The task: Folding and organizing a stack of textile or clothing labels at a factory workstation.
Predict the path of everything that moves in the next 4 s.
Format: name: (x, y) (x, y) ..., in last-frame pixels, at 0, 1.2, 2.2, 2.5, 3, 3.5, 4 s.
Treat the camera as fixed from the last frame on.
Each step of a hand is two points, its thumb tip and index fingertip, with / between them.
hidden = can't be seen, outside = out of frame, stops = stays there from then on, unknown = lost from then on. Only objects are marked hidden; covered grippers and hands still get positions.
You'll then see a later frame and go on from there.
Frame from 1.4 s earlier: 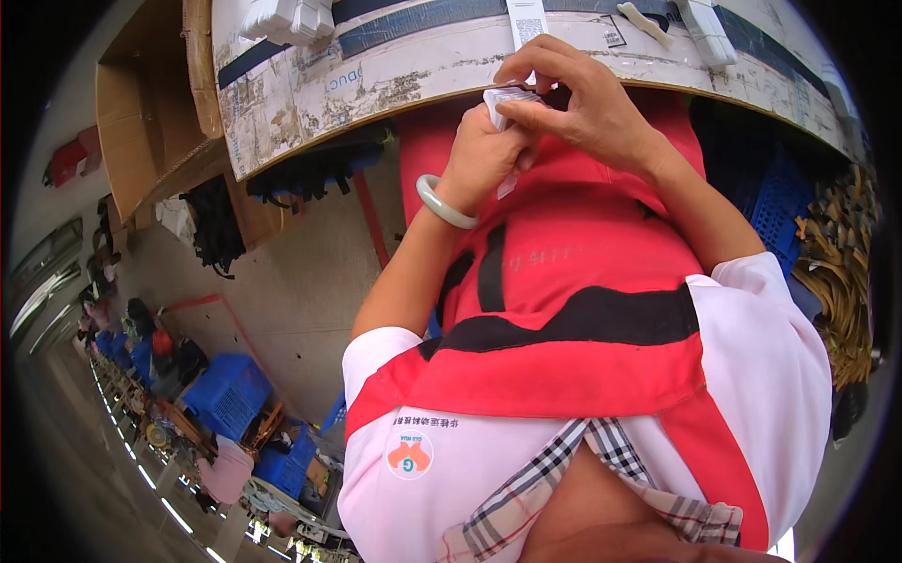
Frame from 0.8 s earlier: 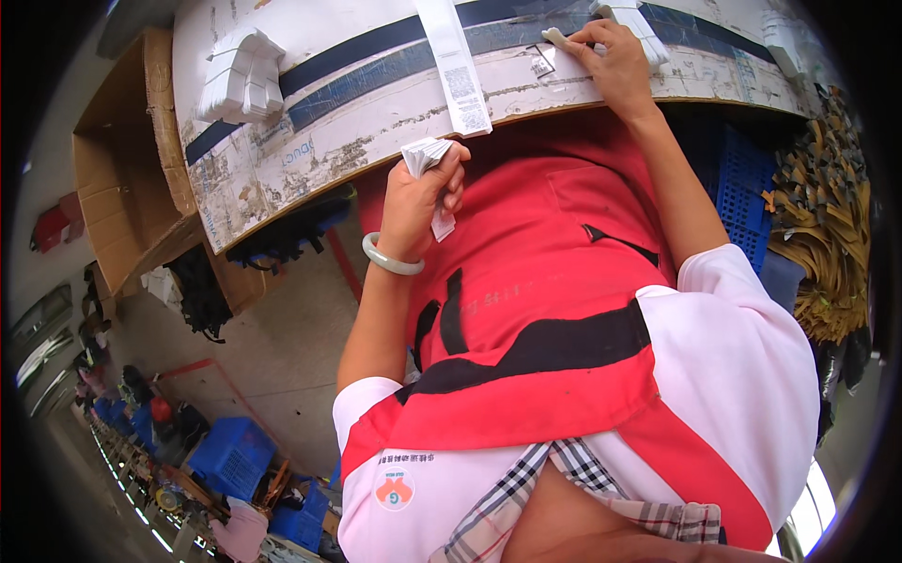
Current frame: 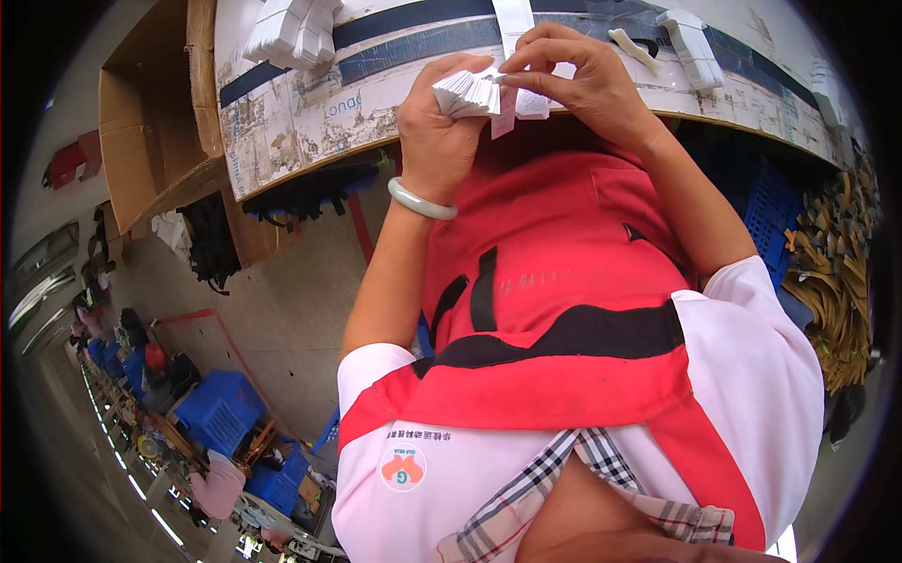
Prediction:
bundle of folded white labels: (467, 96) (467, 102) (463, 101) (462, 105) (462, 111) (478, 133) (483, 138)
white printed care label: hidden (524, 58) (499, 106) (503, 113) (504, 125) (498, 164) hidden
left hand: (489, 90)/(485, 66) (497, 103)/(505, 99) (477, 103)/(484, 86) (486, 109)/(487, 82) (482, 111)/(486, 88) (494, 112)/(519, 128) (511, 132)/(515, 133)
right hand: (519, 82)/(512, 73) (523, 40)/(525, 31) (517, 84)/(512, 75) (516, 92)/(511, 83) (514, 101)/(512, 94) (513, 111)/(505, 107) (503, 169)/(481, 111)

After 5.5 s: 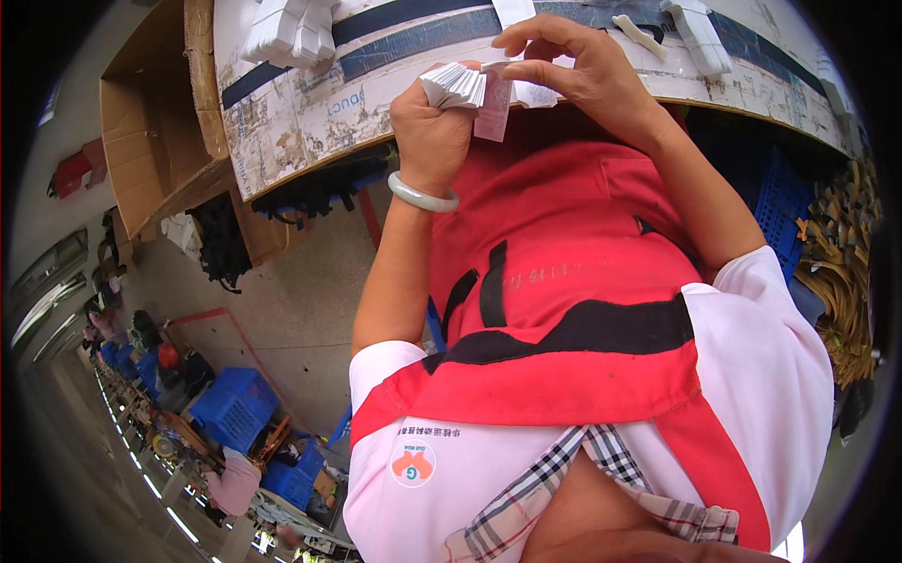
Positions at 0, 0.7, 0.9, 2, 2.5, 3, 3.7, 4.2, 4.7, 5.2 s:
bundle of folded white labels: (454, 87) (470, 102) (470, 99) (455, 95) (452, 96) (465, 119) (478, 126) (474, 125) (477, 127) (478, 132)
white printed care label: (495, 99) (501, 139) (494, 137) hidden hidden hidden hidden hidden hidden hidden
white printed care label: hidden hidden (524, 45) (511, 114) (505, 114) (512, 177) (512, 178) (510, 178) (508, 182) (507, 185)
left hand: (478, 91)/(480, 71) (494, 91)/(514, 99) (491, 89)/(513, 88) (504, 90)/(499, 71) (496, 87)/(487, 76) (477, 87)/(510, 103) (527, 142)/(521, 125) (524, 141)/(515, 120) (522, 143)/(517, 126) (518, 143)/(516, 133)
right hand: (513, 65)/(508, 57) (507, 77)/(507, 73) (521, 25)/(524, 18) (513, 69)/(500, 46) (514, 78)/(508, 72) (516, 125)/(518, 126) (507, 120)/(507, 111) (509, 115)/(507, 105) (509, 119)/(510, 110) (511, 118)/(506, 113)

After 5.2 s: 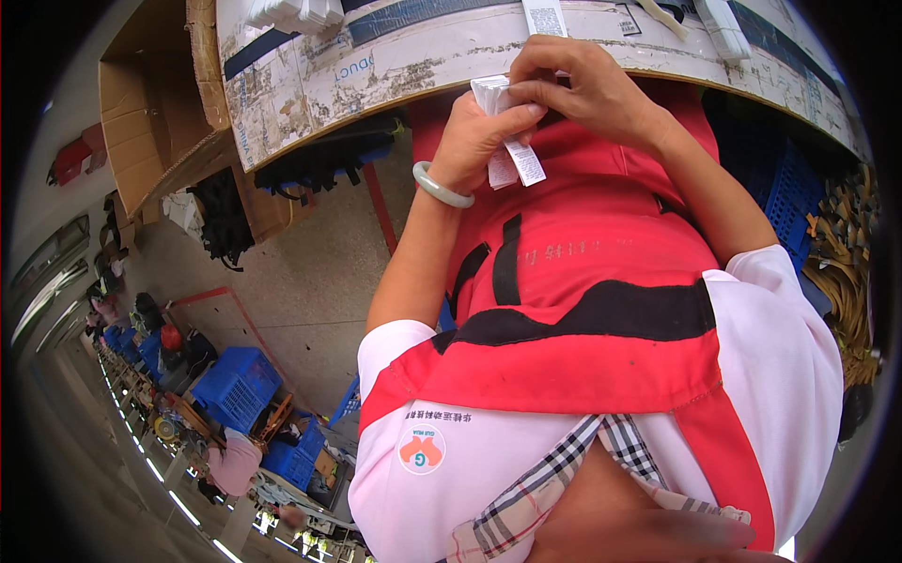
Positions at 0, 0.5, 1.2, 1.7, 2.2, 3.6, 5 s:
bundle of folded white labels: (493, 99) (510, 107) (517, 139) (536, 158) (494, 59) (489, 31) (500, 73)
white printed care label: hidden hidden hidden hidden hidden (543, 42) (520, 93)
left hand: (534, 111)/(532, 102) (538, 110)/(545, 118) (546, 135)/(549, 137) (565, 162)/(571, 172) (501, 59)/(509, 43) (504, 26)/(506, 8) (527, 55)/(545, 59)
right hand: (528, 86)/(523, 81) (524, 107)/(516, 80) (544, 176)/(511, 113) (568, 82)/(570, 74) (618, 25)/(611, 12) (552, 22)/(540, 9) (543, 37)/(536, 32)

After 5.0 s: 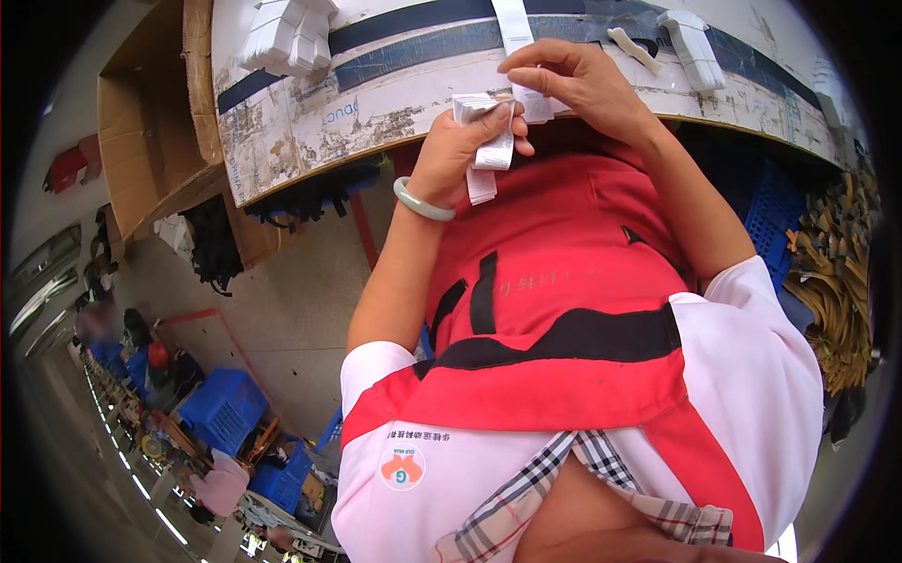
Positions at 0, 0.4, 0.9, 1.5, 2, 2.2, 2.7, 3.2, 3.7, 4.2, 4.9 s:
bundle of folded white labels: (476, 121) (450, 106) (454, 107) (473, 135) (480, 162) (480, 187) (486, 193) stops
white printed care label: hidden (526, 64) (497, 104) (499, 154) (514, 177) (523, 207) (498, 218) hidden hidden hidden hidden
left hand: (501, 104)/(519, 105) (480, 95)/(491, 81) (494, 100)/(493, 88) (476, 98)/(501, 103) (505, 161)/(513, 131) (497, 183)/(510, 147) (514, 195)/(522, 166) (529, 206)/(523, 184) (530, 202)/(524, 192) (520, 191)/(521, 190) (517, 186)/(517, 189)
right hand: (518, 84)/(512, 78) (530, 46)/(529, 39) (523, 91)/(520, 81) (501, 116)/(498, 113) (512, 143)/(509, 136) (514, 168)/(510, 161) (513, 183)/(511, 175) (516, 189)/(513, 183) (513, 184)/(507, 175) (517, 185)/(513, 171) (509, 226)/(482, 160)

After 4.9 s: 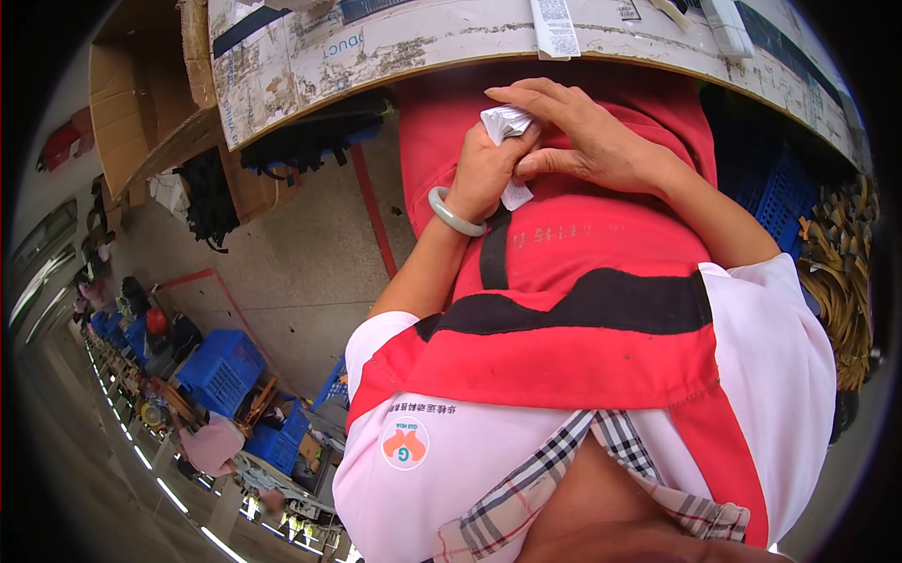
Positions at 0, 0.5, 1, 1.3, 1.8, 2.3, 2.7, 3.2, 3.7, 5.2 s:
bundle of folded white labels: (506, 127) (506, 126) (507, 126) (506, 127) (508, 127) (494, 118) (481, 88) (488, 29) (473, 42) (472, 31)
white printed care label: hidden hidden hidden hidden hidden hidden hidden (527, 30) (525, 55) hidden
left hand: (534, 126)/(534, 129) (538, 133)/(536, 135) (540, 133)/(537, 142) (539, 130)/(535, 144) (541, 127)/(538, 141) (520, 110)/(532, 119) (517, 83)/(527, 81) (512, 26)/(513, 5) (510, 46)/(506, 28) (501, 24)/(501, 13)
right hand: (526, 166)/(499, 94) (546, 126)/(541, 114) (542, 125)/(541, 115) (541, 123)/(541, 110) (532, 121)/(540, 111) (662, 6)/outside outside (547, 16)/(536, 7) (544, 30)/(537, 24) (540, 1)/outside

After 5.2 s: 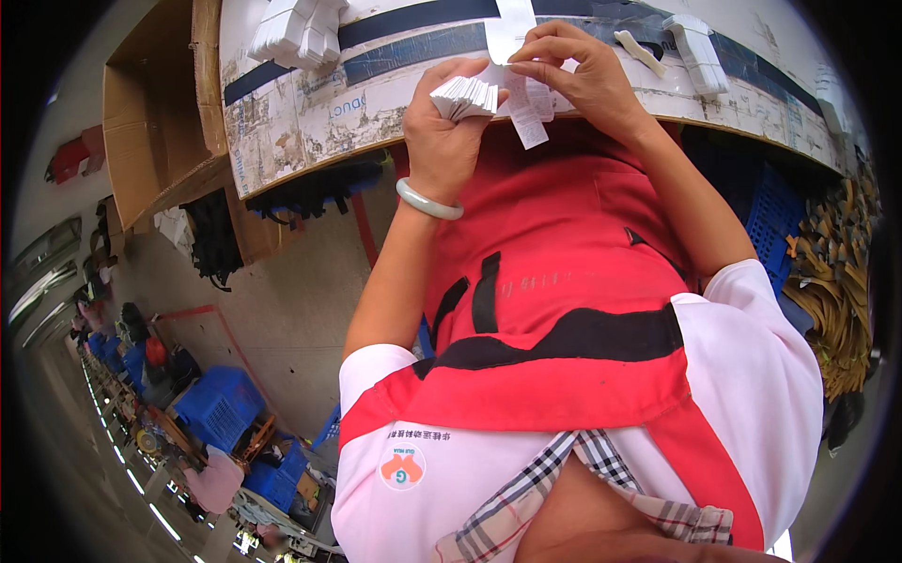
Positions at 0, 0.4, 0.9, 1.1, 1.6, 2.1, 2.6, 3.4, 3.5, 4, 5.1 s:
bundle of folded white labels: (465, 99) (465, 105) (468, 120) (478, 118) (449, 92) (466, 109) (465, 112) (479, 152) (481, 162) (503, 188) (460, 99)
white printed care label: (516, 90) (508, 124) (503, 151) (496, 155) hidden hidden hidden hidden hidden hidden hidden
white printed care label: hidden hidden hidden (530, 65) (524, 82) (513, 114) (505, 114) (501, 193) hidden hidden hidden
left hand: (491, 91)/(491, 79) (489, 115)/(495, 93) (503, 103)/(514, 111) (500, 109)/(515, 105) (482, 91)/(479, 74) (498, 109)/(495, 91) (488, 114)/(491, 93) (505, 142)/(512, 150) (507, 152)/(513, 161) (533, 190)/(534, 199) (485, 106)/(488, 85)
right hand: (526, 65)/(520, 56) (521, 93)/(516, 85) (515, 114)/(517, 116) (525, 57)/(524, 53) (534, 57)/(533, 50) (520, 81)/(515, 79) (522, 94)/(517, 85) (512, 139)/(501, 122) (508, 179)/(489, 128) (514, 182)/(512, 170) (522, 76)/(518, 67)

